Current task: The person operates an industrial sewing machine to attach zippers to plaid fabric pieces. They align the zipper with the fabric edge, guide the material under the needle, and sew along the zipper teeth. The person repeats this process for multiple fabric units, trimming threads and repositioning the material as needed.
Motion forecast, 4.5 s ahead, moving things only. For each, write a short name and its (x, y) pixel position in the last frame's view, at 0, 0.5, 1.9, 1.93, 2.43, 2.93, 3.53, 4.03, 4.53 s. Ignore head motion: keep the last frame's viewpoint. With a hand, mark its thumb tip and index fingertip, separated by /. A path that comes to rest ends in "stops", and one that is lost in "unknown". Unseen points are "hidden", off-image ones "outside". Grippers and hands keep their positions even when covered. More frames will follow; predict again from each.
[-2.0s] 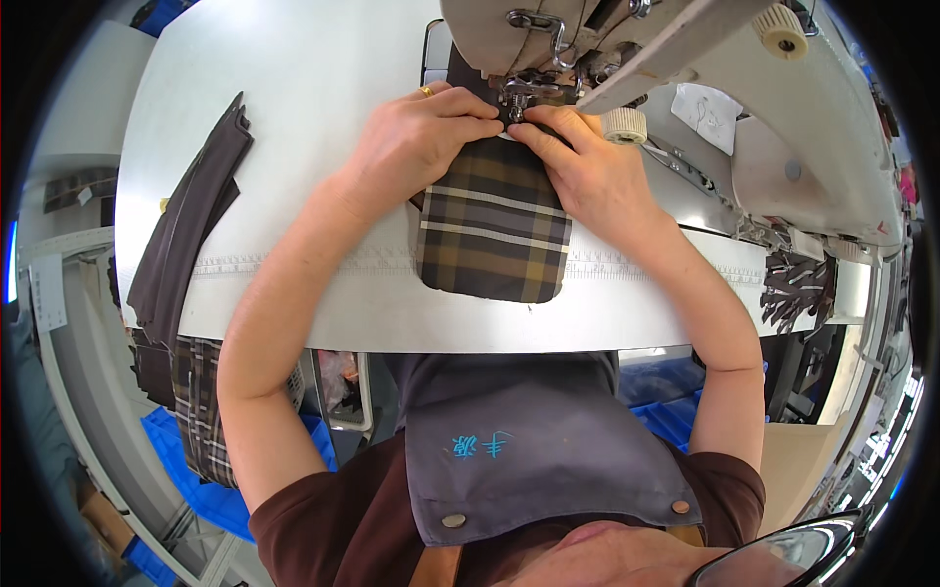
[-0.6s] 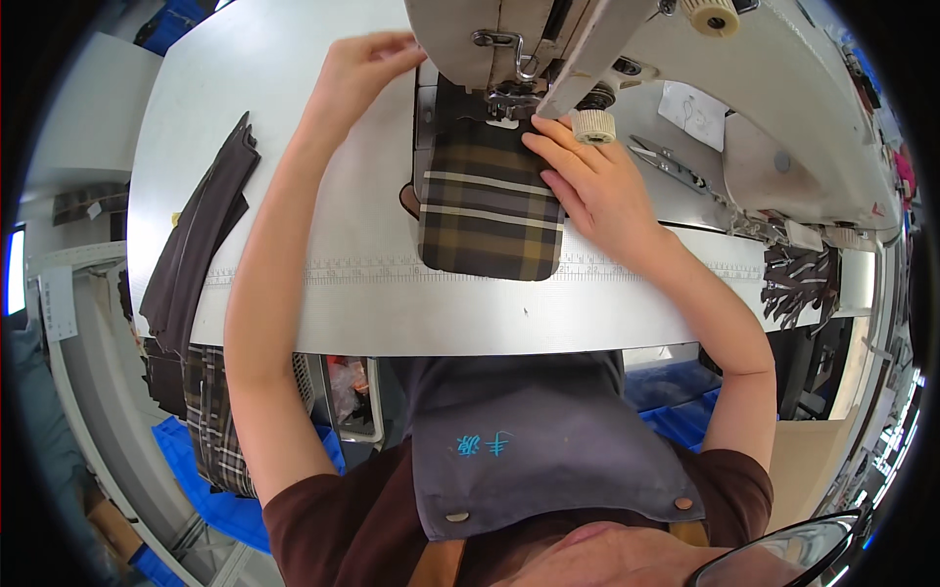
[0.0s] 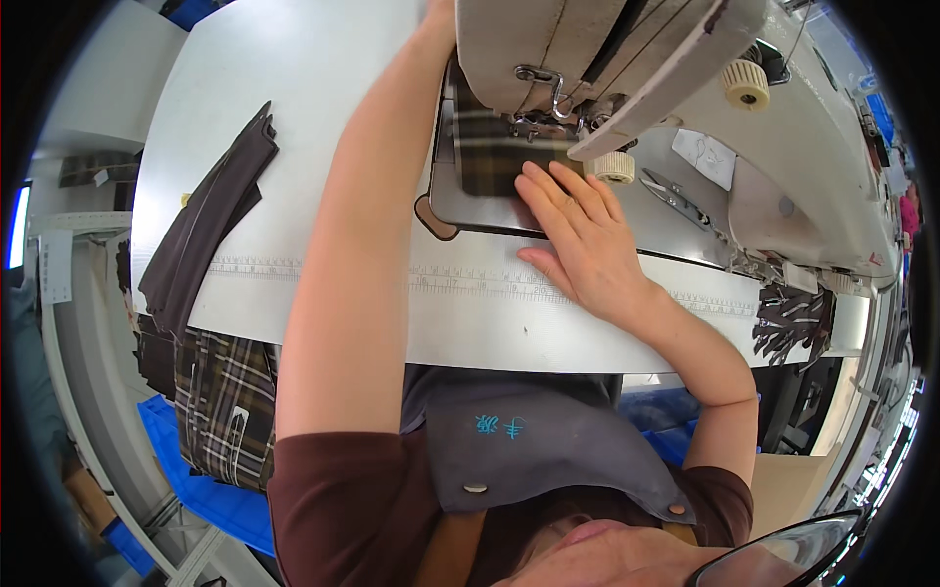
plaid fabric panel with zipper: (502, 147) (328, 191) (509, 276) (509, 276) (509, 280) (511, 283) (508, 265) stops
left hand: (502, 9)/(502, 7) (250, 240)/(265, 198) (483, 238)/(491, 190) (483, 238)/(489, 191) (475, 213)/(488, 191) (472, 212)/(495, 187) (491, 173)/(527, 150) (500, 189)/(508, 162) (495, 187)/(502, 159)
right hand: (528, 248)/(529, 178) (572, 147)/(582, 136) (532, 242)/(524, 225) (528, 243)/(525, 231) (532, 237)/(533, 231) (545, 240)/(545, 232) (540, 223)/(533, 206) (554, 204)/(540, 184) (549, 204)/(535, 181)

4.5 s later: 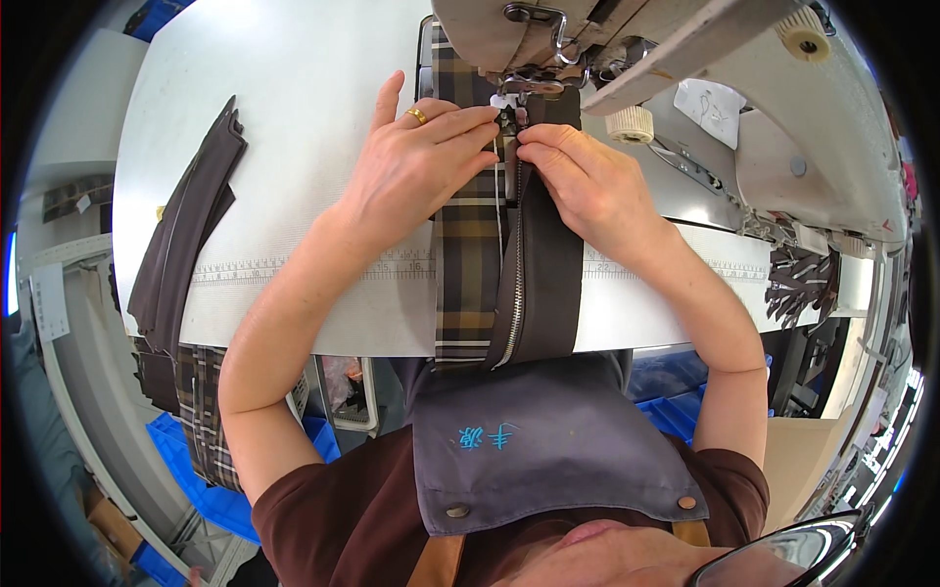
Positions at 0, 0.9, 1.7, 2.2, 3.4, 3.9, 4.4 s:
dark brown fabric strip: (184, 220) (184, 220) (184, 220) (184, 220) (184, 220) (182, 212) (390, 307)
left hand: (485, 160)/(490, 128) (487, 161)/(487, 125) (488, 161)/(493, 129) (478, 248)/(489, 219) (449, 206)/(458, 168) (179, 193)/(182, 181) (364, 373)/(392, 319)
right hand: (546, 172)/(529, 149) (542, 172)/(528, 145) (538, 169)/(533, 142) (525, 183)/(516, 150) (536, 177)/(519, 142) (543, 173)/(524, 139) (530, 177)/(518, 144)

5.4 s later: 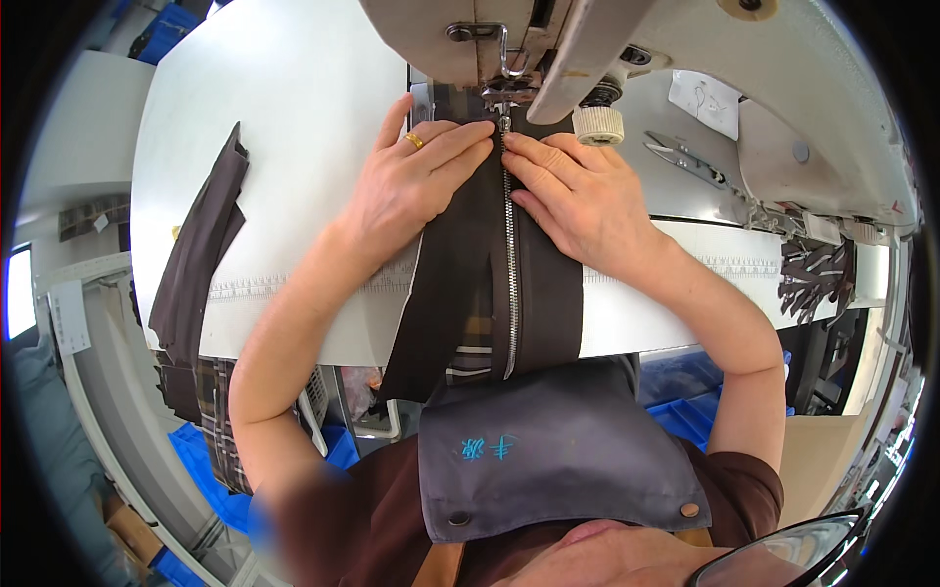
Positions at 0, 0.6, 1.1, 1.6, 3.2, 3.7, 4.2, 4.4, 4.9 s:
left hand: (451, 172)/(484, 141) (454, 164)/(481, 137) (453, 174)/(485, 134) (453, 189)/(499, 144) (472, 189)/(505, 136) (466, 189)/(504, 136) (480, 198)/(499, 135) (484, 200)/(495, 135) (454, 183)/(502, 133)

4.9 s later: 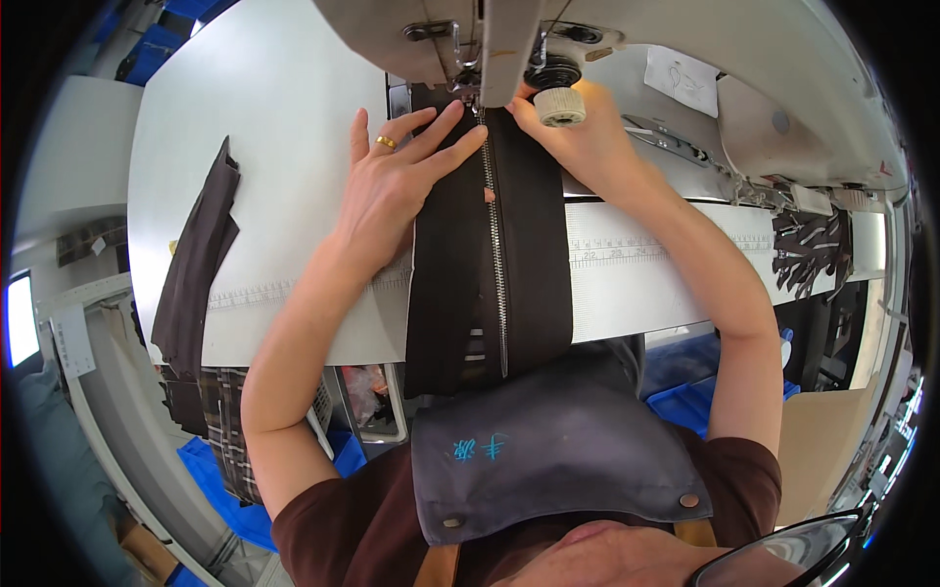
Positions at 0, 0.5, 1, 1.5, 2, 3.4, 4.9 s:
left hand: (439, 180)/(482, 128) (431, 175)/(484, 131) (429, 189)/(487, 146) (436, 191)/(485, 144) (440, 169)/(482, 121) (455, 350)/(465, 334) (460, 324)/(484, 298)
right hand: (507, 101)/(516, 99) (497, 105)/(498, 105) (491, 118)/(488, 106) (491, 119)/(497, 103) (529, 106)/(504, 79) (546, 321)/(515, 295) (530, 352)/(507, 324)

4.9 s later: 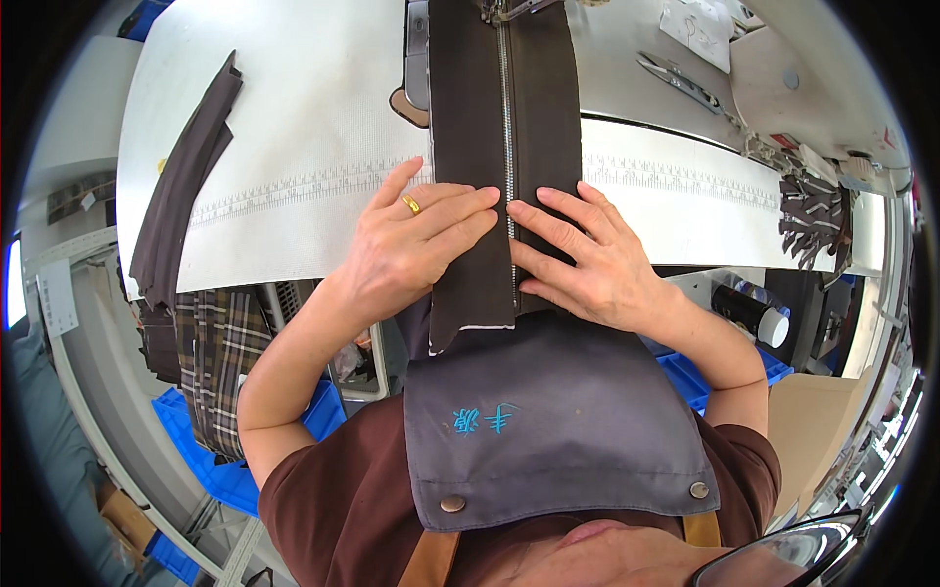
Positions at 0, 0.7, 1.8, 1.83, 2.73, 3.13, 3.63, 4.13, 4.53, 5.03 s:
plaid fabric panel with zipper: (511, 170) (512, 155) (508, 99) (508, 95) (504, 114) (503, 112) (498, 116) (476, 86) (495, 94) (495, 116)
dark brown fabric strip: (468, 173) (473, 158) (470, 109) (470, 106) (452, 16) (453, 14) (452, 4) (453, 8) stops
left hand: (459, 241)/(488, 212) (475, 103)/(480, 64) (470, 92)/(481, 61) (470, 92)/(481, 60) (467, 73)/(479, 47) (466, 66)/(477, 44) (477, 37)/(475, 33) (470, 30)/(473, 24) (473, 32)/(477, 29) (453, 60)/(478, 44)
right hand: (532, 282)/(510, 244) (536, 283)/(509, 253) (551, 210)/(513, 177) (550, 204)/(512, 171) (547, 71)/(527, 46) (535, 36)/(535, 34) (516, 102)/(507, 58) (487, 114)/(479, 88) (506, 156)/(500, 130) (544, 86)/(502, 54)

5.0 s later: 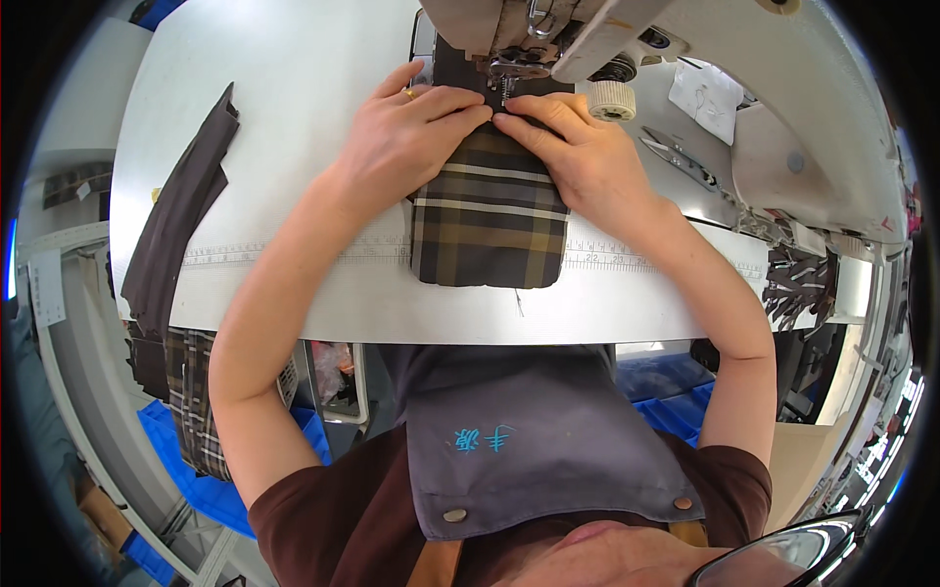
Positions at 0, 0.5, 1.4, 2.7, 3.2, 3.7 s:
plaid fabric panel with zipper: (491, 183) (488, 168) (489, 161) (367, 225) (369, 238) (361, 187)
dark brown fabric strip: (461, 70) hidden hidden (323, 237) (336, 265) (346, 232)
metal thread snips: (677, 157) (677, 157) (677, 157) (475, 280) (563, 190) hidden
left hand: (453, 123)/(480, 108) (450, 103)/(482, 90) (444, 99)/(468, 83) (417, 338)/(413, 342) (311, 305)/(307, 250) (308, 214)/(306, 244)
right hand: (543, 155)/(504, 121) (546, 137)/(505, 104) (541, 140)/(521, 99) (512, 260)/(506, 245) (555, 210)/(554, 169) (529, 275)/(502, 226)

